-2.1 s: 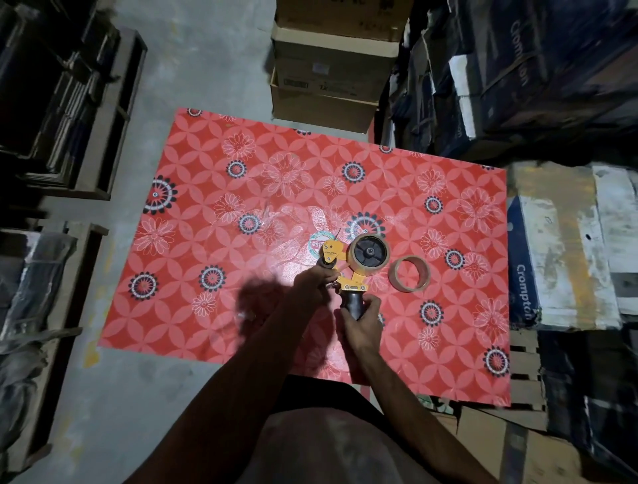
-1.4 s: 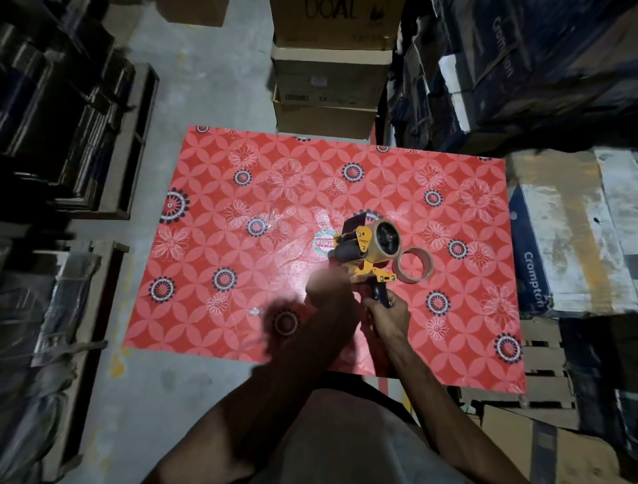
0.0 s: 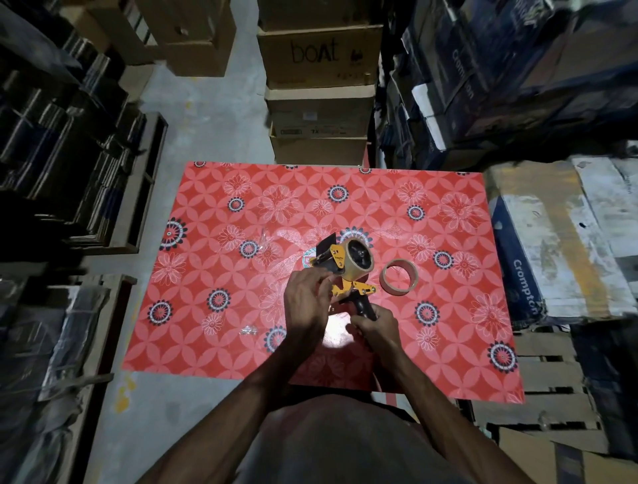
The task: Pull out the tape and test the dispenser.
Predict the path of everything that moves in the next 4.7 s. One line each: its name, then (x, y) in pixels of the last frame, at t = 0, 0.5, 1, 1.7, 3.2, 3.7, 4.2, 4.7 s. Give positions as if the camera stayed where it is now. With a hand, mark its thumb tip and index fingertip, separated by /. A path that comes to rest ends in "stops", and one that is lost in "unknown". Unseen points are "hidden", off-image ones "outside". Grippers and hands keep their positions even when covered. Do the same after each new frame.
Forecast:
yellow and black tape dispenser with tape roll: (348, 269) (345, 279) (349, 283) (349, 282) (348, 302) (344, 304) (351, 302) (372, 294)
left hand: (328, 276)/(331, 277) (324, 285)/(328, 291) (324, 279)/(324, 281) (335, 287)/(336, 295) (323, 278)/(329, 280) (321, 282)/(326, 284) (330, 277)/(334, 278) (322, 276)/(328, 271)
right hand: (353, 324)/(355, 324) (356, 340)/(361, 339) (359, 340)/(362, 337) (359, 339)/(361, 338) (367, 328)/(364, 343) (363, 312)/(371, 334) (371, 313)/(371, 314) (383, 319)/(388, 300)

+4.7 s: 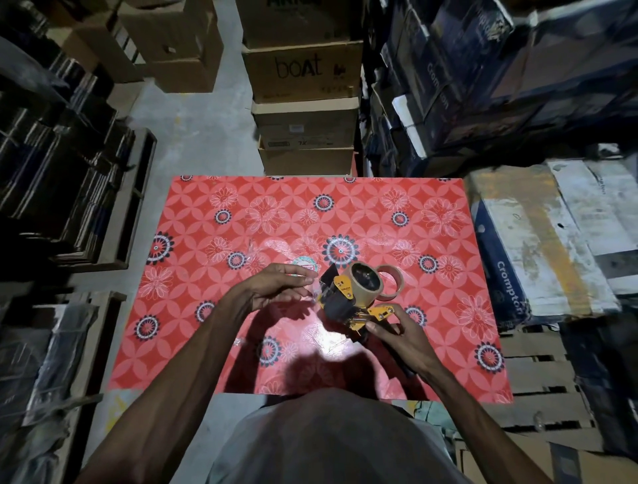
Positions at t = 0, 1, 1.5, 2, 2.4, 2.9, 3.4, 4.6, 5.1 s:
yellow and black tape dispenser with tape roll: (357, 300) (356, 291) (330, 305) (308, 266) (291, 260) (289, 263) (287, 265) (321, 289) (305, 282)
left hand: (307, 284)/(314, 279) (288, 311)/(290, 302) (273, 313)/(280, 312) (274, 265)/(279, 263) (256, 259)/(269, 257) (262, 263)/(255, 257) (271, 284)/(273, 268) (273, 290)/(276, 258) (291, 305)/(296, 280)
right hand: (368, 324)/(373, 306) (372, 325)/(382, 300) (357, 335)/(355, 319) (332, 292)/(328, 280) (314, 284)/(310, 278) (310, 287)/(310, 283) (304, 289)/(301, 272) (338, 319)/(335, 301) (344, 312)/(326, 290)

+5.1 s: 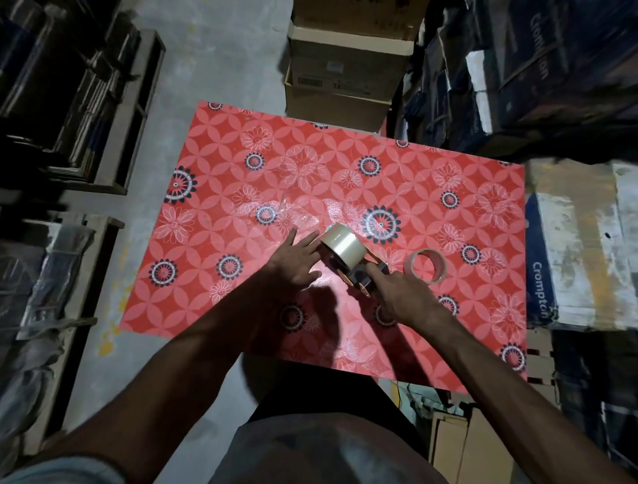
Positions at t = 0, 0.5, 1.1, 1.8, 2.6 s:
yellow and black tape dispenser with tape roll: (348, 255) (336, 244) (352, 242) (399, 247) (384, 243)
left hand: (323, 274)/(327, 247) (327, 285)/(331, 248) (328, 277)/(334, 241) (334, 270)/(336, 242) (364, 251)/(366, 237)
right hand: (386, 295)/(370, 268) (352, 267)/(354, 250) (370, 269)/(369, 266) (386, 279)/(400, 262) (364, 277)/(383, 262)

